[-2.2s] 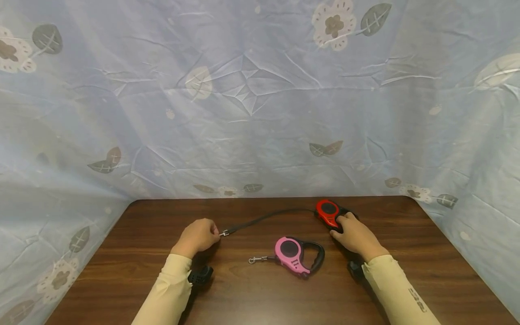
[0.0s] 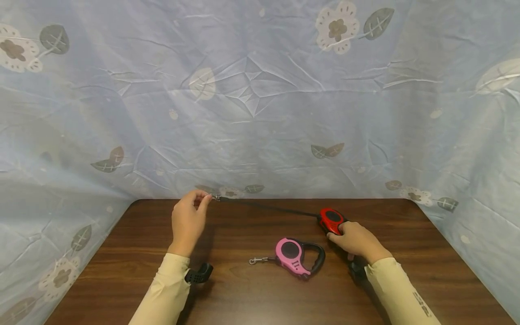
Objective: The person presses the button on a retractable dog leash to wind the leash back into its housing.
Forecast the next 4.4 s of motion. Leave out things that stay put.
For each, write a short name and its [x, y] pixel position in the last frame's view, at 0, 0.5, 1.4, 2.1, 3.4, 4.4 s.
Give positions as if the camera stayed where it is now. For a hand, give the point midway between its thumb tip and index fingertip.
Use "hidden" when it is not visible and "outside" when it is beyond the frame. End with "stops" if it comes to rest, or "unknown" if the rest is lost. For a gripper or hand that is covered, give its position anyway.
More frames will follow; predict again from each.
red retractable dog leash: [333, 218] [332, 216] [330, 206] [336, 191] [356, 177] [351, 181]
left hand: [210, 197] [210, 197] [209, 197] [213, 201] [208, 191] [196, 182]
right hand: [333, 238] [333, 226] [335, 221] [338, 212] [349, 203] [346, 207]

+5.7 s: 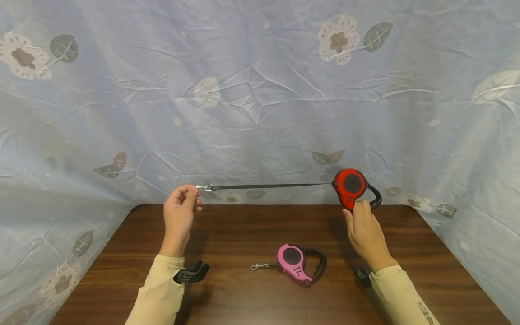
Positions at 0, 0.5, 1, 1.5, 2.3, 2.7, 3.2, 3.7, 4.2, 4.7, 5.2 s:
red retractable dog leash: [352, 186] [350, 189] [354, 188] [356, 189] [348, 191] [347, 191] [343, 191] [339, 193] [332, 195] [328, 196] [325, 198]
left hand: [197, 189] [194, 188] [195, 189] [196, 189] [200, 190] [206, 191] [213, 194] [218, 195] [221, 196] [225, 198] [227, 199]
right hand: [346, 211] [350, 215] [351, 215] [352, 214] [347, 209] [347, 211] [346, 214] [341, 213] [335, 217] [331, 218] [328, 219]

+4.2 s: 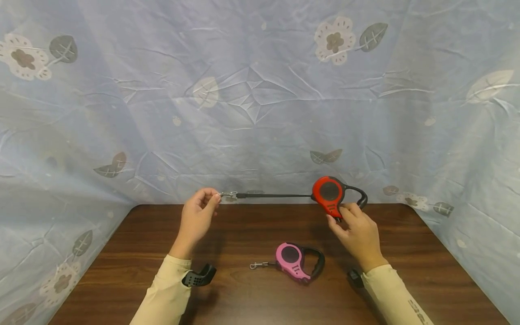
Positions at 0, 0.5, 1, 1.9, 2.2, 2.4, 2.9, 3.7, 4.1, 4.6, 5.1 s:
red retractable dog leash: [330, 193] [326, 194] [323, 196] [315, 199] [313, 200] [311, 201] [308, 203] [302, 208] [299, 209] [300, 208] [297, 213]
left hand: [220, 195] [223, 197] [226, 198] [237, 203] [240, 205] [242, 206] [245, 207] [252, 212] [254, 213] [256, 215] [258, 222]
right hand: [333, 215] [329, 216] [326, 218] [320, 219] [318, 221] [316, 222] [313, 224] [308, 227] [306, 229] stops

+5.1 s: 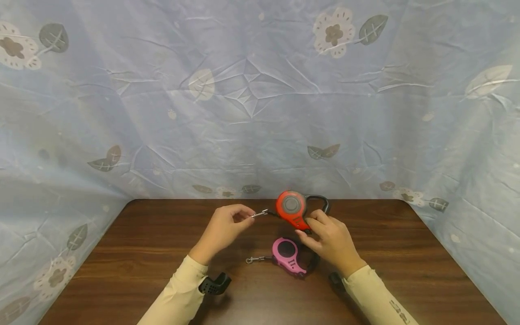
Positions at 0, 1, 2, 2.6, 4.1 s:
red retractable dog leash: [293, 208] [285, 217] [285, 217] [283, 216] [288, 219]
left hand: [254, 217] [259, 228] [256, 227] [255, 230] [260, 233]
right hand: [300, 227] [296, 237] [296, 232] [291, 230] [298, 237]

